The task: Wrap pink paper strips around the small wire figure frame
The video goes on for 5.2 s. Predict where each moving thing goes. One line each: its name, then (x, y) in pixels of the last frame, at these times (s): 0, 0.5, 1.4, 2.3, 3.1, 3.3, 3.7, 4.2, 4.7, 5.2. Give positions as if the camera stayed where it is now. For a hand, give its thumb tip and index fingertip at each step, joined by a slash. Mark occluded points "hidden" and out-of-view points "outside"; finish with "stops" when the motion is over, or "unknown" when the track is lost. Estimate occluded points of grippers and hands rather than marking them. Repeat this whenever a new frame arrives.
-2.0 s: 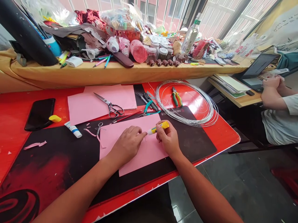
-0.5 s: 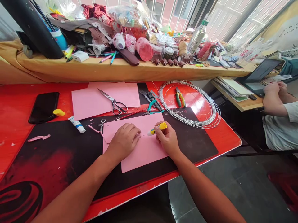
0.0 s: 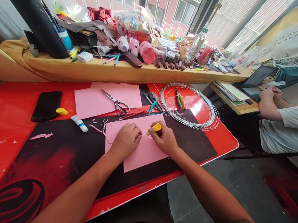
yellow glue stick: (155, 129) (149, 129) (151, 127) (158, 127) (158, 127) (158, 127) (153, 127) (157, 128) (148, 130) (154, 129)
right hand: (150, 129)/(152, 129) (143, 132)/(146, 131) (146, 129)/(148, 128) (154, 128)/(155, 129) (154, 128)/(155, 128) (153, 128)/(155, 128) (148, 128)/(150, 128) (152, 129)/(154, 129) (143, 133)/(145, 131) (150, 131)/(151, 131)

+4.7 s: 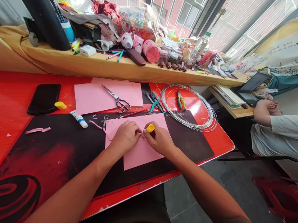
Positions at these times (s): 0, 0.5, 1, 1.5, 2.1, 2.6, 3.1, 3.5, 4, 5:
yellow glue stick: (150, 129) (156, 128) (160, 127) (160, 129) (159, 136) (166, 128) (176, 127) stops
right hand: (145, 131)/(146, 130) (151, 130)/(153, 130) (155, 127)/(156, 127) (160, 128)/(159, 128) (158, 139)/(158, 135) (166, 132)/(166, 130) (175, 126)/(176, 125) (174, 127)/(175, 125) (184, 134)/(180, 136) (159, 137)/(158, 139)

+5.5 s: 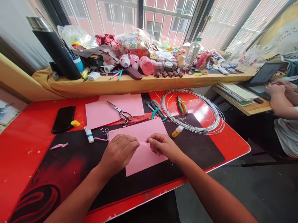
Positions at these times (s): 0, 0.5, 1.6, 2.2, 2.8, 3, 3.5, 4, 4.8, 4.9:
small wire figure frame: (107, 136) (107, 136) (108, 137) (108, 138) (113, 145) (118, 146) (115, 146) (117, 146) stops
thin pink paper strip: (143, 143) (136, 146) (138, 144) (138, 143) (135, 141) (132, 138) (122, 139) stops
left hand: (135, 145)/(140, 145) (129, 146)/(133, 148) (106, 129)/(106, 128) (109, 130)/(106, 129) (118, 134)/(116, 131) (122, 136)/(122, 133) (119, 135)/(119, 133) (120, 136)/(120, 135) stops
right hand: (148, 138)/(147, 143) (137, 144)/(142, 148) (139, 142)/(142, 146) (139, 141)/(142, 146) (137, 139)/(140, 144) (134, 136)/(137, 141) (126, 138)/(128, 143) stops

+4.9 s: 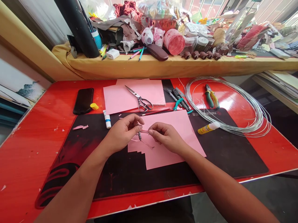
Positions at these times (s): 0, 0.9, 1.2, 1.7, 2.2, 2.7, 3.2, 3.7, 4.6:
small wire figure frame: (140, 136) (143, 136) (143, 136) (142, 137) (143, 139) (145, 143) (145, 142) (142, 142) (142, 144)
left hand: (143, 126)/(143, 125) (145, 125)/(144, 121) (148, 128)/(143, 136) (146, 129)/(145, 129) (147, 132)/(144, 136) (147, 141)/(146, 139) (147, 138)/(147, 136) (145, 138)/(144, 138) (145, 138)/(145, 140)

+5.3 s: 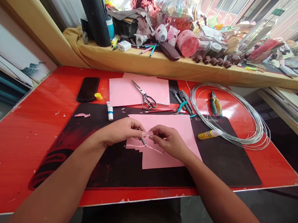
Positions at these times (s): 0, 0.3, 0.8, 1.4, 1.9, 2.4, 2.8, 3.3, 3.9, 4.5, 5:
small wire figure frame: (143, 141) (144, 142) (145, 142) (150, 141) (149, 141) (149, 140) (151, 140) (149, 142) (150, 141) (149, 145) (148, 147)
left hand: (149, 137)/(147, 139) (150, 138)/(147, 139) (151, 137)/(147, 138) (151, 135)/(148, 136) (150, 134)/(148, 137) (151, 133)/(150, 136) (149, 133)/(148, 135) (148, 135)/(147, 138) (150, 132)/(149, 138) (145, 141)/(147, 142) (145, 143)/(146, 146)

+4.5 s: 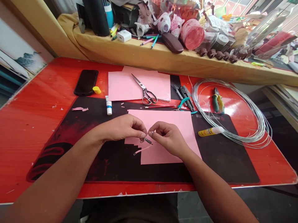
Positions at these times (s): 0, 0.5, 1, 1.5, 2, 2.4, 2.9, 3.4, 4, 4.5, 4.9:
small wire figure frame: (148, 141) (147, 143) (147, 143) (147, 140) (147, 144) (148, 149) (150, 140) (153, 127) (153, 116) (156, 122) (157, 125)
thin pink paper strip: (149, 133) (148, 134) (148, 134) (148, 132) (150, 133) (150, 138) (151, 129) (150, 119) (147, 109) (152, 116) (152, 119)
left hand: (144, 137)/(146, 138) (144, 139)/(145, 141) (143, 138)/(144, 140) (144, 136)/(144, 137) (145, 141)/(144, 143) (147, 145)/(146, 146) (148, 137)/(147, 136) (152, 123)/(146, 128) (149, 114)/(146, 116) (152, 121)/(151, 122) (154, 123)/(152, 125)
right hand: (150, 132)/(150, 135) (149, 135)/(149, 138) (150, 135)/(148, 137) (149, 132)/(147, 134) (150, 133)/(148, 134) (151, 138)/(150, 139) (160, 121)/(155, 121) (176, 109)/(168, 109) (162, 117)/(157, 120) (159, 120)/(160, 125) (159, 122)/(160, 127)

